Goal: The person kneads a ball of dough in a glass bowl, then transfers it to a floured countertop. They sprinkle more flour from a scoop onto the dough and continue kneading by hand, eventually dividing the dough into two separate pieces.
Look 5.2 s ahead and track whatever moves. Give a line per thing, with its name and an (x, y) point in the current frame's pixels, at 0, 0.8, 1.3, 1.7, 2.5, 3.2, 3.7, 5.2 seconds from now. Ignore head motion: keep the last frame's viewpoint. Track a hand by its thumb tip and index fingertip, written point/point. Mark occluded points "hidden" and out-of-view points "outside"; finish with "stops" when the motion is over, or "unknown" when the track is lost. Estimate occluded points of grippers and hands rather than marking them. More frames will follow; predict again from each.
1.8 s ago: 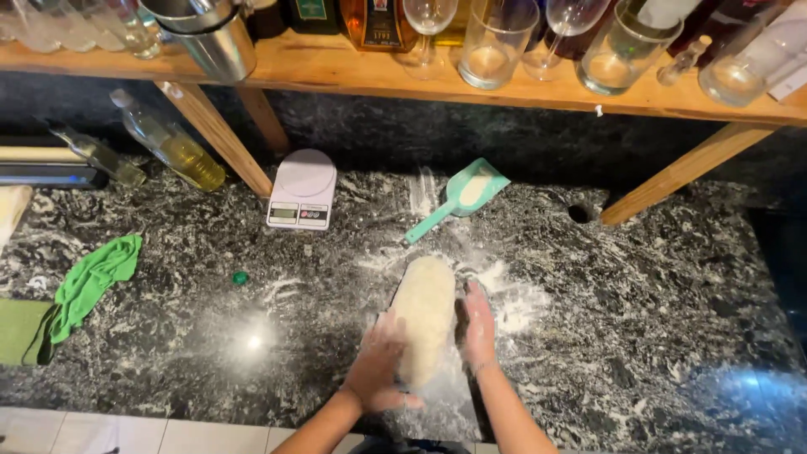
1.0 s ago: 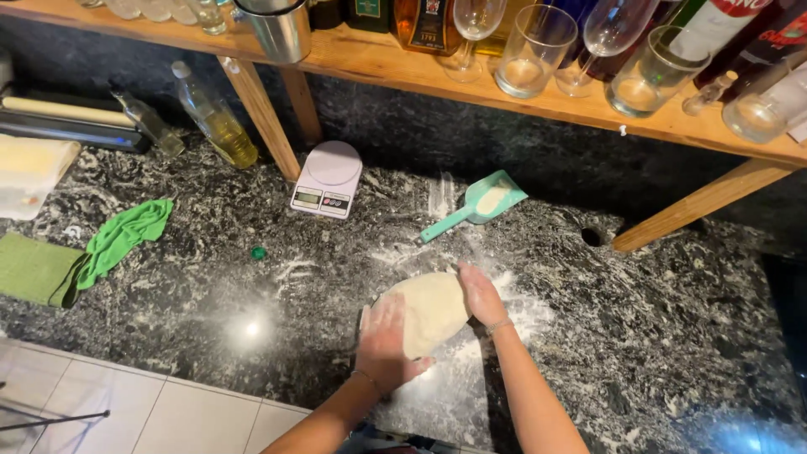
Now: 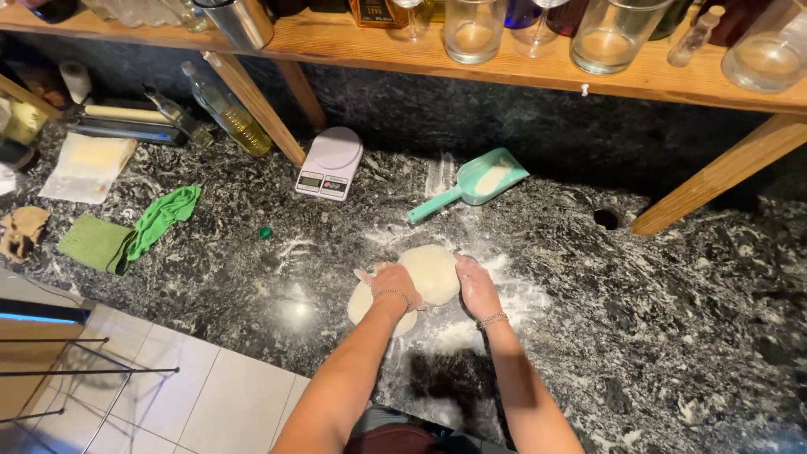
pale dough piece: (429, 275) (417, 281) (426, 281) (440, 292) (419, 309) (444, 308) (457, 279) (444, 285)
pale dough piece: (378, 310) (378, 319) (316, 293) stops
left hand: (408, 298)/(396, 272) (386, 301)/(377, 285) (402, 277)/(394, 274) (461, 268)/(463, 270) (422, 292)/(427, 293) (452, 282)/(452, 272) (458, 251)/(456, 241) (401, 262)/(403, 252)
right hand: (464, 266)/(453, 255) (392, 273)/(397, 272) (404, 246)/(417, 245) (453, 264)/(470, 275) (451, 301)/(460, 298) (449, 303)/(461, 296) (469, 269)/(468, 280) (369, 350)/(362, 326)

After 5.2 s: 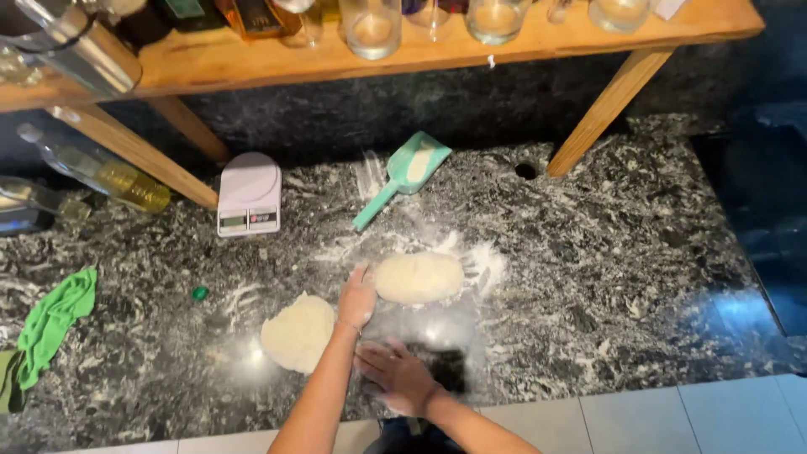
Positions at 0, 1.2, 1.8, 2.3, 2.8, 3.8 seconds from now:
pale dough piece: (419, 277) (418, 306) (424, 285) (418, 295) (400, 281) (413, 278)
left hand: (372, 269)/(368, 258) (414, 309)/(410, 279) (399, 264)/(386, 262) (371, 303)/(349, 287) (366, 295)/(360, 292) (401, 281)/(400, 262)
right hand: (375, 366)/(360, 346) (418, 294)/(423, 270) (444, 257)/(463, 259) (468, 285)/(486, 283) (392, 324)/(396, 286) (434, 276)/(423, 264)

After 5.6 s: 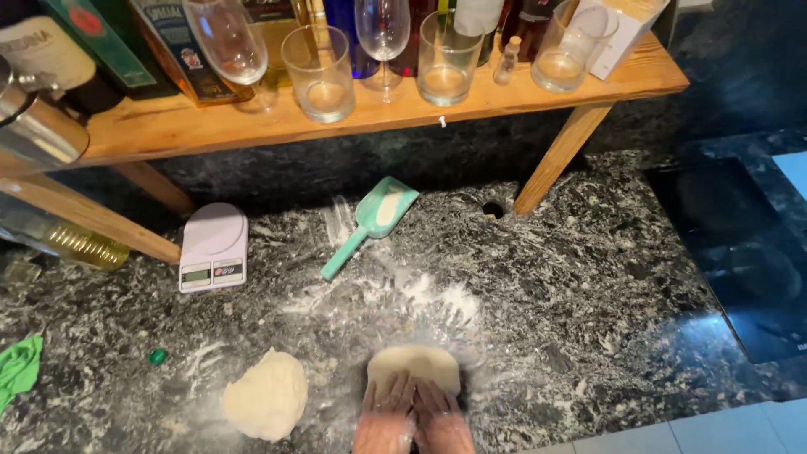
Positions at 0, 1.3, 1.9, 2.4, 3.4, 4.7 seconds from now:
pale dough piece: (414, 376) (419, 373) (419, 366) (411, 345) (417, 341) (461, 321)
left hand: (414, 406)/(414, 371) (396, 338)/(401, 326) (400, 336)/(414, 342) (400, 325)/(401, 316) (391, 351)/(394, 334) (427, 330)/(420, 296)
right hand: (457, 418)/(462, 392) (450, 368)/(458, 340) (449, 336)/(420, 326) (438, 320)/(433, 316) (431, 365)/(439, 338) (443, 315)/(462, 284)

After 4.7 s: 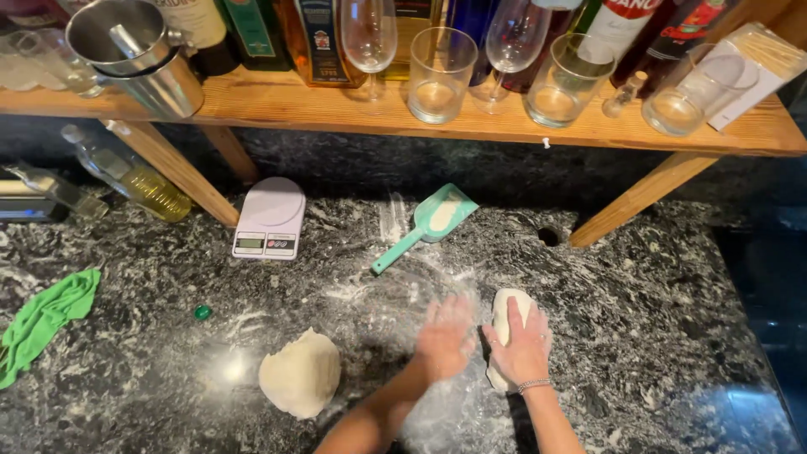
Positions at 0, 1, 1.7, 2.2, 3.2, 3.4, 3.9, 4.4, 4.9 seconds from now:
pale dough piece: (511, 335) (498, 353) stops
pale dough piece: (300, 373) (304, 380) (380, 339) (391, 317) (381, 328) (383, 362) (381, 362) (375, 318) (360, 315)
teal flour scoop: (434, 221) (420, 230) stops
left hand: (469, 337)/(467, 302) (283, 366)/(263, 361) (373, 300)/(361, 298) (390, 304)/(384, 301) (376, 315)/(375, 297) (372, 356)/(375, 362) (371, 366)/(364, 367) (339, 292)/(333, 297) (335, 288)/(321, 297)
right hand: (488, 326)/(511, 299) (438, 233)/(439, 225) (389, 306)/(395, 314) (391, 306)/(397, 313) (375, 312)/(382, 308) (378, 360)/(396, 362) (384, 370)/(402, 360) (397, 287)/(402, 299) (367, 288)/(373, 283)

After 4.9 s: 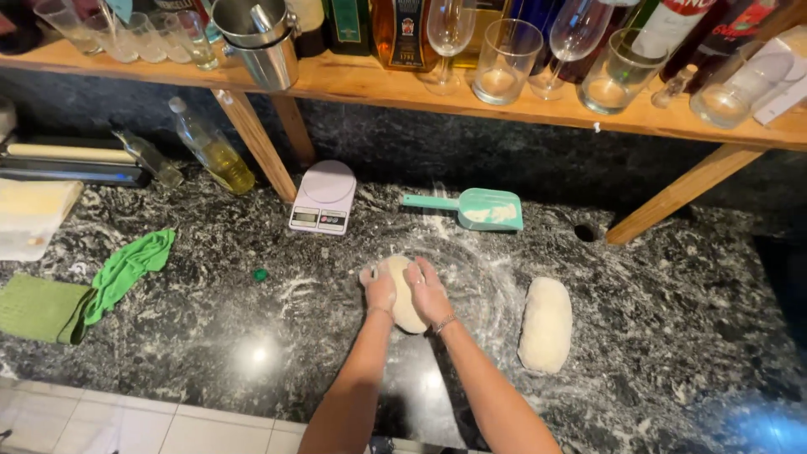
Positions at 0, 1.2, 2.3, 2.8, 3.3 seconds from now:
pale dough piece: (403, 294) (404, 309) (394, 362) (398, 368) (389, 359)
left hand: (384, 265)/(368, 276) (382, 271)/(387, 280) (442, 370)/(434, 338) (418, 370)/(409, 339) (415, 412)/(415, 385)
right hand: (415, 266)/(418, 265) (425, 279)/(415, 284) (469, 233)/(464, 228) (478, 206)/(481, 203) (427, 344)/(424, 325)

